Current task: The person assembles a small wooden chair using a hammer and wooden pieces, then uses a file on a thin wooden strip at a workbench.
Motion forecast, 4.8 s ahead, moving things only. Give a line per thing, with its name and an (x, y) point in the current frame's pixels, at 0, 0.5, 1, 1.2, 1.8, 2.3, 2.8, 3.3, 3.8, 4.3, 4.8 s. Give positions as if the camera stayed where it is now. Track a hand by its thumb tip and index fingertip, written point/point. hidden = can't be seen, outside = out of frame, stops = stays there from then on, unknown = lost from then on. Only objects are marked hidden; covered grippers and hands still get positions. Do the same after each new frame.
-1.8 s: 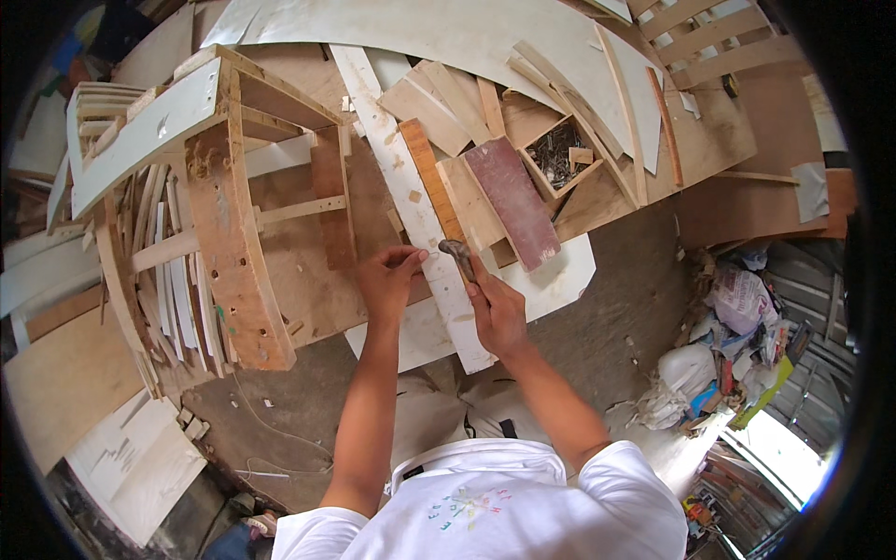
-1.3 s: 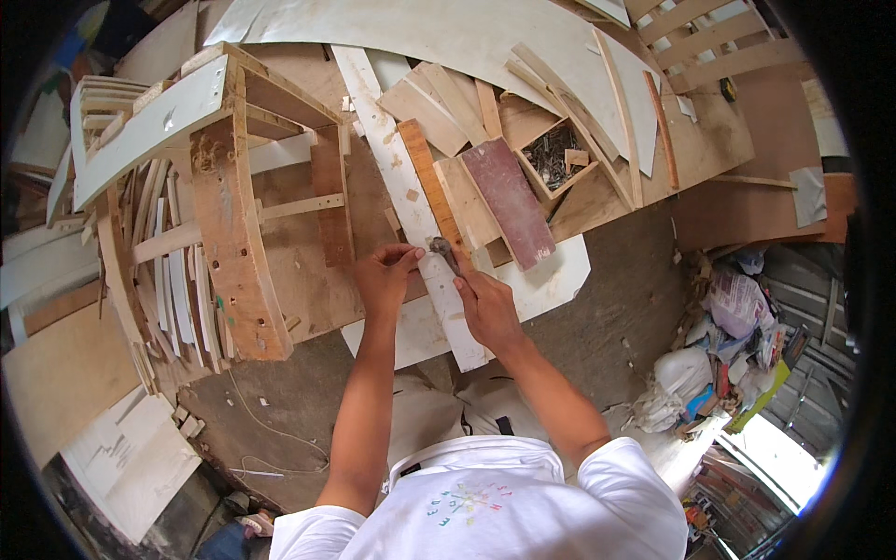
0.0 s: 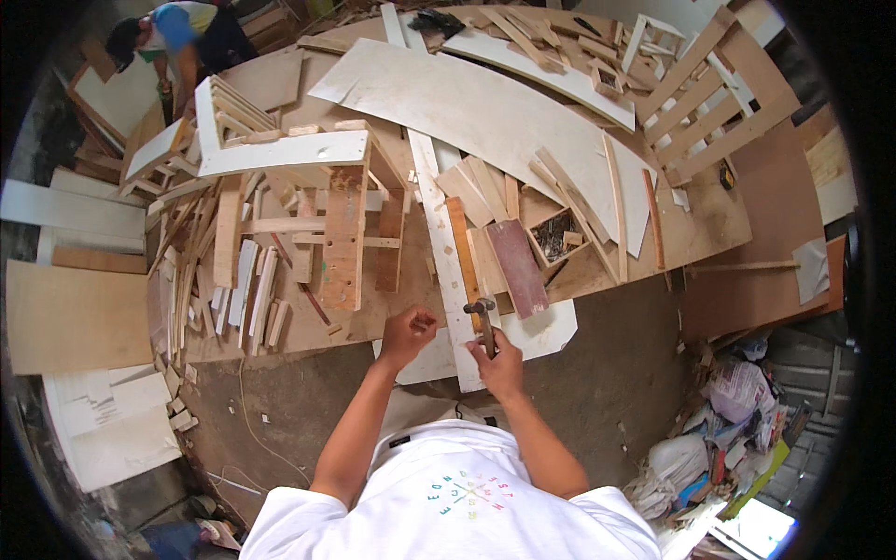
hammer: (484, 323) (396, 312) (360, 299) (355, 305) (347, 306) (345, 295) (312, 247) (312, 242) (313, 240) (321, 237) (344, 279)
left hand: (434, 324)/(432, 319) (369, 339)/(368, 332) (320, 289)/(322, 285) (302, 248)/(304, 246) (309, 243)/(308, 236) (308, 248)/(305, 240) (313, 254)/(308, 244) (309, 259)/(304, 249) (309, 255)/(303, 244) (306, 251)/(308, 239) (298, 241)/(298, 235)
right hand: (473, 345)/(479, 331) (379, 339)/(387, 328) (336, 307)/(351, 306) (333, 311)/(347, 314) (327, 314)/(335, 317) (328, 298)/(335, 300) (311, 265)/(320, 250) (313, 263)/(320, 242) (314, 256)/(322, 242) (319, 253)/(330, 246) (336, 288)/(336, 292)

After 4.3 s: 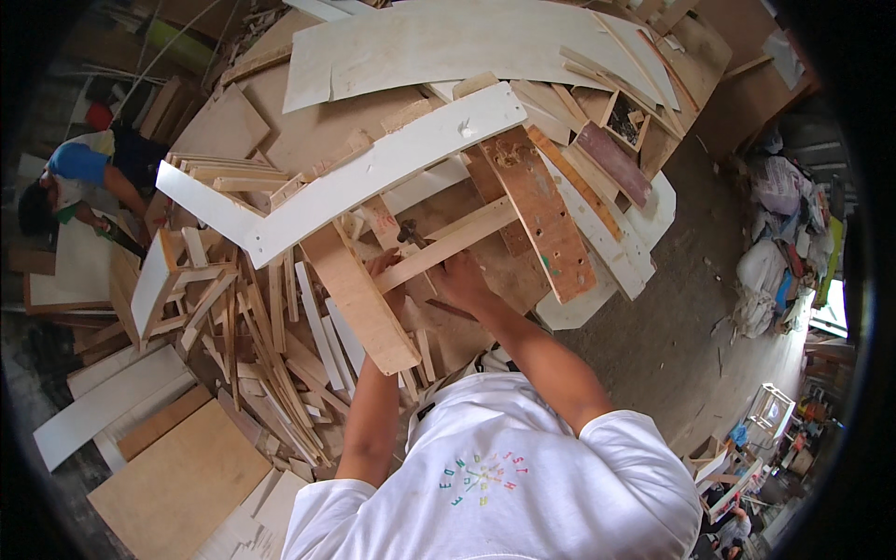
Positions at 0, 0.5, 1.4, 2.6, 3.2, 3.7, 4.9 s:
hammer: (416, 239) (468, 266) (610, 234) (588, 222) (602, 241) stops
small nail: hidden hidden (588, 264) (577, 245) stops
left hand: (401, 265)/(397, 251) (394, 260)/(390, 254) (580, 260)/(578, 259) (572, 246)/(562, 244) stops
right hand: (427, 257)/(430, 243) (469, 279)/(466, 283) (601, 260)/(600, 243) (592, 235)/(589, 218) (613, 256)/(606, 234) stops

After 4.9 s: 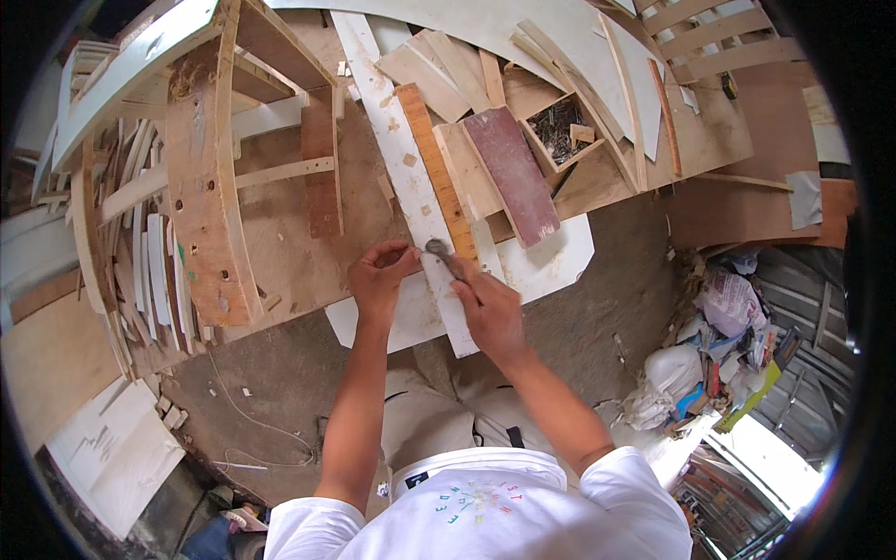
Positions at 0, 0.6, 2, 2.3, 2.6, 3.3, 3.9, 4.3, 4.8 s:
hammer: (449, 263) (453, 265) (456, 267) (451, 266) (455, 269) (437, 285) (260, 282) (267, 281) (303, 270)
small nail: (421, 252) (421, 254) (425, 254) (425, 255) (425, 257) (378, 317) (230, 313) hidden hidden
left hand: (414, 253)/(404, 245) (414, 252)/(405, 247) (418, 253)/(407, 250) (417, 254)/(407, 253) (419, 255)/(408, 254) (364, 321)/(346, 301) (223, 313)/(227, 304) (211, 232)/(213, 226) (211, 191)/(208, 183)
right hand: (456, 285)/(459, 254) (458, 288)/(463, 254) (459, 288)/(465, 257) (457, 289)/(460, 254) (459, 289)/(460, 256) (399, 325)/(420, 296) (230, 314)/(251, 292) (241, 296)/(258, 289) (275, 281)/(287, 278)

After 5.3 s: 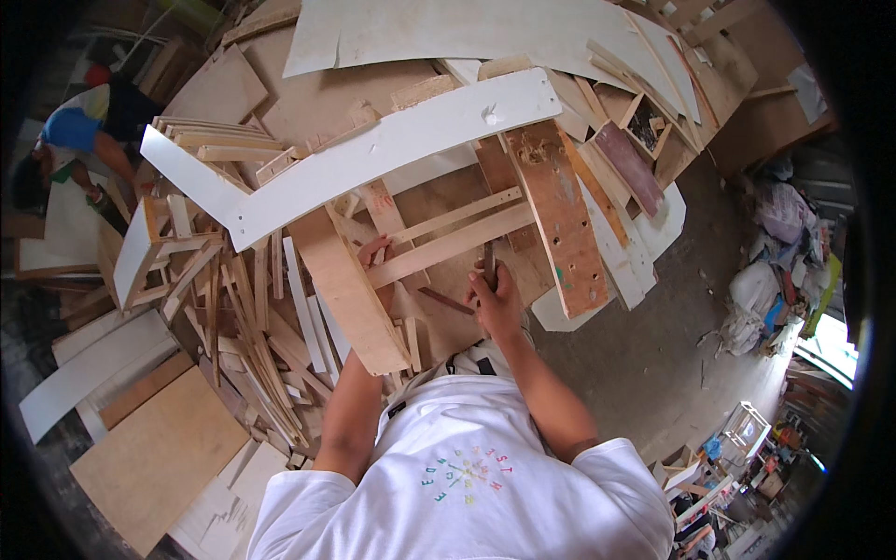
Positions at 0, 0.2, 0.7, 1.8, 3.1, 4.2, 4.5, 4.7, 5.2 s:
hammer: (489, 262) (480, 261) (469, 271) (395, 241) (402, 255) (411, 245) (404, 243) (404, 249) (409, 241)
left hand: (388, 248)/(383, 240) (387, 252)/(382, 243) (383, 246)/(368, 238) (380, 243)/(370, 233) (357, 244)/(318, 194) (356, 240)/(319, 190) unknown
right hand: (470, 274)/(475, 267) (465, 271)/(469, 266) (460, 287)/(457, 285) (415, 267)/(413, 247) (411, 274)/(404, 241) (415, 266)/(410, 231) (416, 262)/(407, 231) (415, 270)/(405, 237) (416, 258)/(412, 229)

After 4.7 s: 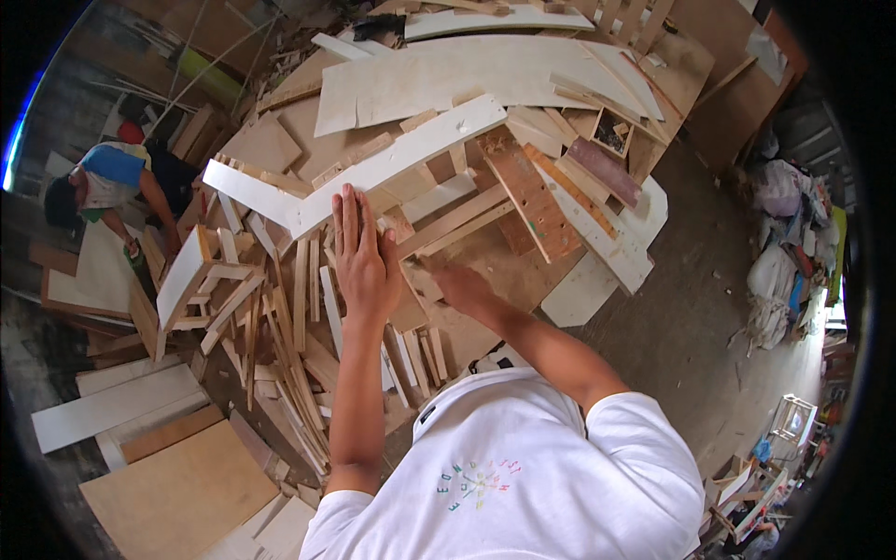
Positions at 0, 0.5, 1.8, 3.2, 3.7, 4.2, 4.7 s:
hammer: (426, 263) (429, 257) (419, 264) (507, 290) (511, 303) (533, 276) (587, 278)
left hand: (385, 230)/(358, 192) (384, 231)/(361, 189) (384, 233)/(359, 193) (388, 307)/(385, 287) (406, 265)/(401, 247) (410, 259)/(404, 252) (500, 332)/(496, 319)
right hand: (436, 280)/(425, 253) (436, 270)/(431, 248) (435, 285)/(421, 254) (511, 304)/(513, 295) (514, 318)/(520, 302) (536, 293)/(538, 283) (578, 290)/(580, 299)

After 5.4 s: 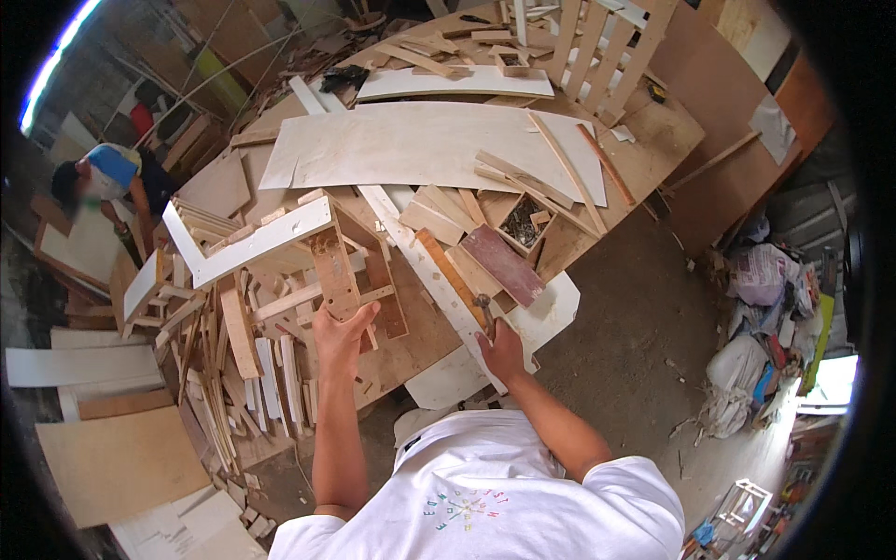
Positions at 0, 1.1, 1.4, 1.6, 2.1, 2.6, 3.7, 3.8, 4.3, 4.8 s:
hammer: (487, 316) (411, 281) (330, 316) (311, 329) (256, 347) (261, 319) (273, 284) (273, 282) (273, 272) (278, 271)
small wooden chair: (291, 273) (249, 320) (238, 345) (234, 345) stops
orange-brown wooden strip: (451, 276) (343, 234) (261, 299) (257, 329) (245, 359) (245, 355) (242, 359) (245, 357) (245, 352) (248, 350)
left hand: (372, 303)/(358, 300) (295, 443)/(280, 414) (253, 427)/(221, 427) (231, 428)/(217, 428) (195, 427)/(198, 424) (197, 410)/(190, 403) stops
right hand: (476, 336)/(489, 328) (384, 316)/(399, 312) (323, 315)/(323, 319) (320, 324)/(311, 324) (270, 334)/(262, 334) (267, 326)/(259, 317) (264, 317)/(260, 292) (264, 312)/(261, 292) (269, 302)/(285, 298) (275, 302)/(282, 299)

